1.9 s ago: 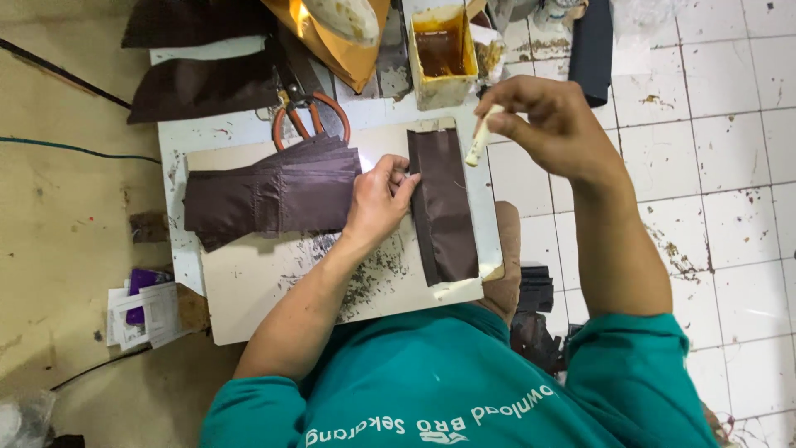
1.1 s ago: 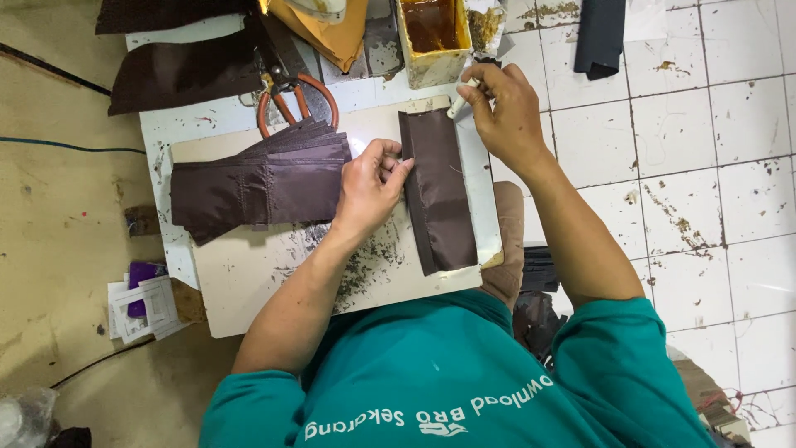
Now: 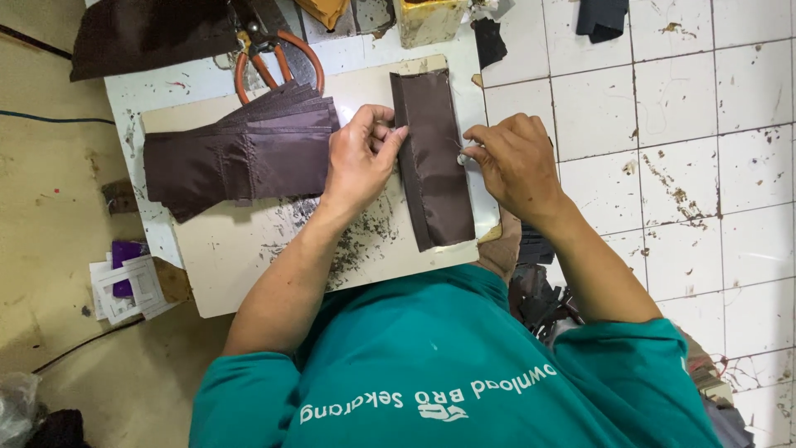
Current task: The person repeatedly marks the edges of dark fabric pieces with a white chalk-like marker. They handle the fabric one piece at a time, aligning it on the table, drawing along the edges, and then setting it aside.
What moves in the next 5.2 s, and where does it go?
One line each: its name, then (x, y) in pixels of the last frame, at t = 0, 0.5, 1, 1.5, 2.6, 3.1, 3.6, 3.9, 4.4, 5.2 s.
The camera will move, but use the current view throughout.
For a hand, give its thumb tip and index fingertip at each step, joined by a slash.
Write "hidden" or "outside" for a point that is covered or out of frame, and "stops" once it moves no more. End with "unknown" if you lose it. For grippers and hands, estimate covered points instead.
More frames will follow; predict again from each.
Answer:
white applicator stick: (470, 152) (475, 185) (478, 220) (484, 243) outside outside (478, 79) (485, 116) (472, 121) (525, 65)
dark brown fabric piece with folded hem: (432, 159) (431, 157) (432, 157) (436, 158) (383, 177) stops
left hand: (402, 130)/(393, 118) (405, 129)/(395, 119) (406, 128)/(397, 120) (410, 141)/(401, 148) (370, 209)/(368, 221) (372, 211)/(357, 198) (369, 209)/(360, 203) (368, 208)/(364, 211) (372, 210)/(366, 209) (370, 210)/(364, 215)
right hand: (465, 146)/(467, 136) (470, 181)/(473, 173) (475, 216)/(474, 208) (483, 240)/(483, 230) outside outside (477, 59)/(471, 55) (485, 108)/(484, 99) (470, 112)/(473, 101) (529, 59)/(532, 49)

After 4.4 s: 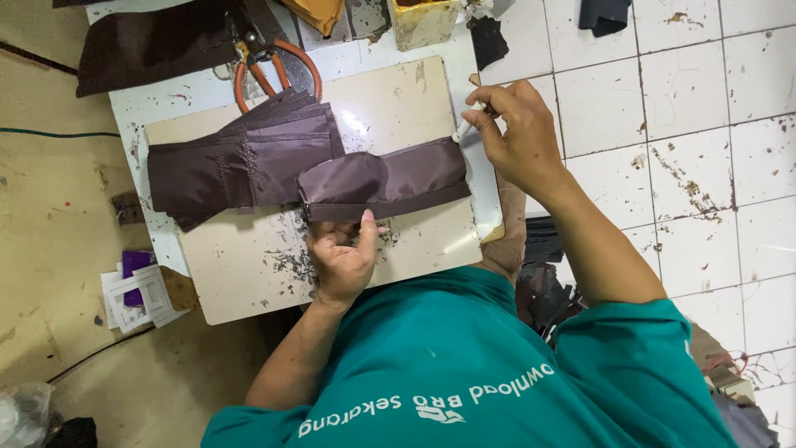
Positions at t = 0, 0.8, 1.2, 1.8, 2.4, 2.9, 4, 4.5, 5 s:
white applicator stick: (469, 122) (519, 65) (477, 132) (471, 149) (477, 180) (481, 186) (555, 140) (386, 135) (393, 121)
dark brown fabric piece with folded hem: (386, 180) (384, 180) (387, 181) (387, 182) (385, 185) (385, 183) (347, 189) hidden hidden
left hand: (372, 214)/(366, 213) (370, 214)/(364, 219) (367, 215)/(365, 217) (368, 219)/(366, 214) (374, 219)/(370, 219) (370, 219)/(369, 219) (350, 228)/(342, 217) unknown
right hand: (467, 113)/(469, 103) (523, 59)/(525, 49) (479, 123)/(483, 117) (468, 141)/(470, 134) (478, 173)/(478, 166) (480, 181)/(480, 176) (564, 133)/(565, 130) (390, 138)/(384, 124) (389, 128)/(386, 114)

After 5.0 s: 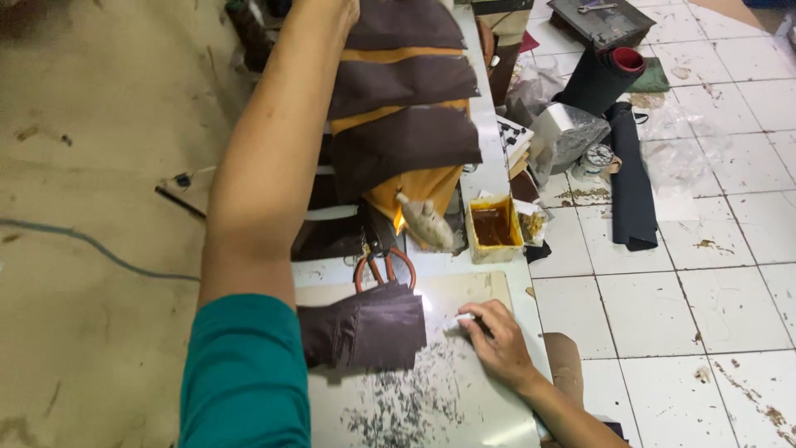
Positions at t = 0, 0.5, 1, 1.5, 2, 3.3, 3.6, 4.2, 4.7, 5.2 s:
white applicator stick: (465, 319) (462, 319) (476, 312) (476, 363) (455, 331) (458, 331) (461, 332) (460, 330) (449, 324) (462, 334)
left hand: outside outside (374, 262)/(374, 273) (487, 368)/(498, 353) (470, 339)/(471, 352) (473, 340)/(472, 351) (475, 341)/(474, 352) (475, 339)/(473, 350) (463, 337)/(465, 347) (456, 353)/(456, 316)
right hand: (462, 323)/(460, 313) (462, 321)/(461, 309) (477, 315)/(481, 307) (491, 362)/(489, 359) (517, 386)/(519, 349) (509, 398)/(519, 358) (514, 378)/(518, 343) (505, 382)/(519, 349) (481, 391)/(483, 366) (452, 343)/(450, 341)

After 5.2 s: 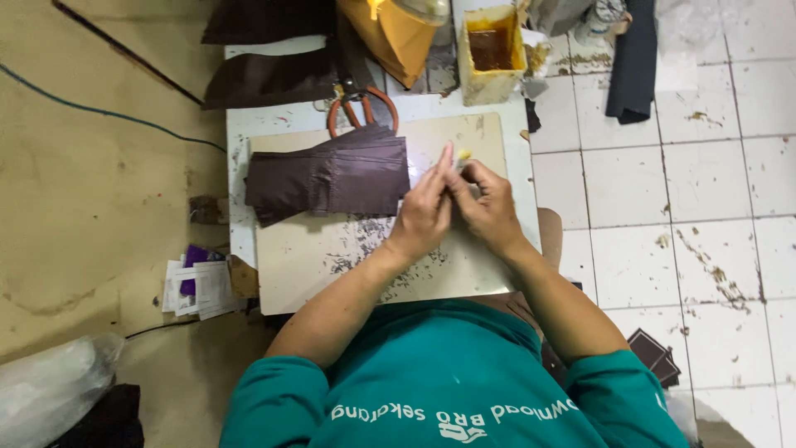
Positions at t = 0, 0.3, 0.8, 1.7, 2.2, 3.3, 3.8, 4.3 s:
white applicator stick: (458, 165) (495, 144) (553, 111) (541, 42) (509, 2) (563, 116) (532, 169) (524, 168)
dark brown fabric piece with center seam: (326, 182) (326, 182) (326, 182) (328, 183) (321, 183) (440, 211) stops
left hand: (450, 187)/(452, 143) (474, 191)/(480, 160) (485, 220)/(498, 210) (358, 191)/(357, 164) (336, 179)/(329, 159) (464, 192)/(452, 184) stops
right hand: (447, 175)/(444, 175) (498, 144)/(472, 152) (560, 113)/(540, 106) (543, 37)/(544, 26) (487, 18)/(484, 16) (566, 107)/(556, 89) (537, 161)/(534, 149) (529, 160)/(526, 151)

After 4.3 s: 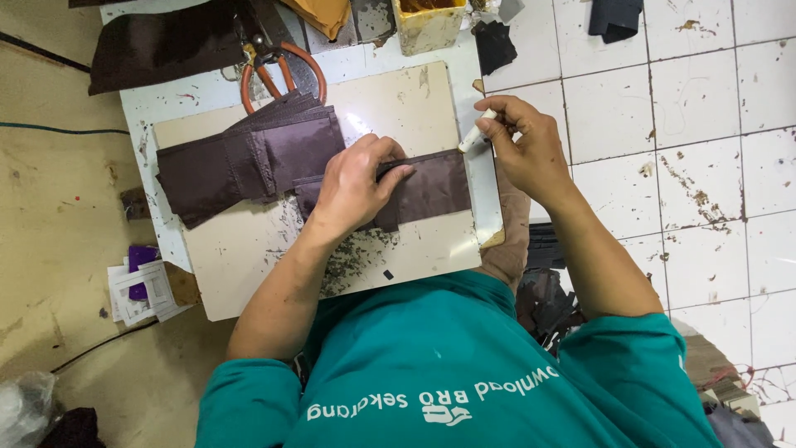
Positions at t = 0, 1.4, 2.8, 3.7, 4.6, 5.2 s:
white applicator stick: (476, 131) (485, 192) outside (458, 82) (468, 99) (473, 141)
dark brown fabric piece with center seam: (384, 194) (389, 200) (423, 183) (433, 184) stops
right hand: (481, 120)/(476, 109) (485, 186)/(482, 176) outside (454, 60)/(447, 50) (471, 87)/(470, 80) (468, 135)/(469, 126)

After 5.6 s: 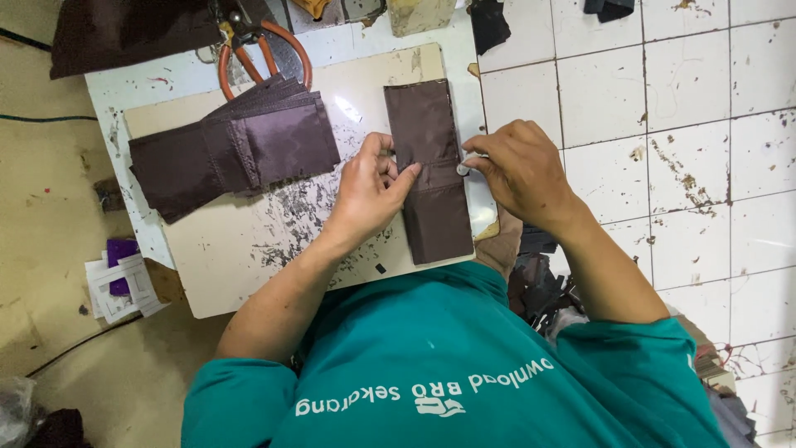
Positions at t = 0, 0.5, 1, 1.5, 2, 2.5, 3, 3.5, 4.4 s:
white applicator stick: (470, 162) (476, 140) (472, 147) (476, 179) outside outside (484, 118) (489, 140) (487, 142)
dark brown fabric piece with center seam: (428, 173) (428, 172) (429, 173) (428, 173) (426, 158) (425, 159) (424, 153) stops
left hand: (412, 168)/(399, 149) (413, 168)/(399, 148) (412, 167)/(399, 149) (413, 170)/(399, 148) (410, 160)/(396, 137) (411, 167)/(393, 128) (414, 181)/(393, 122) (407, 175)/(381, 121) (406, 171)/(370, 119)
right hand: (466, 155)/(466, 146) (476, 135)/(476, 122) (467, 140)/(467, 131) (474, 173)/(474, 165) outside outside (486, 106)/(481, 90) (494, 131)/(495, 119) (490, 132)/(492, 122)

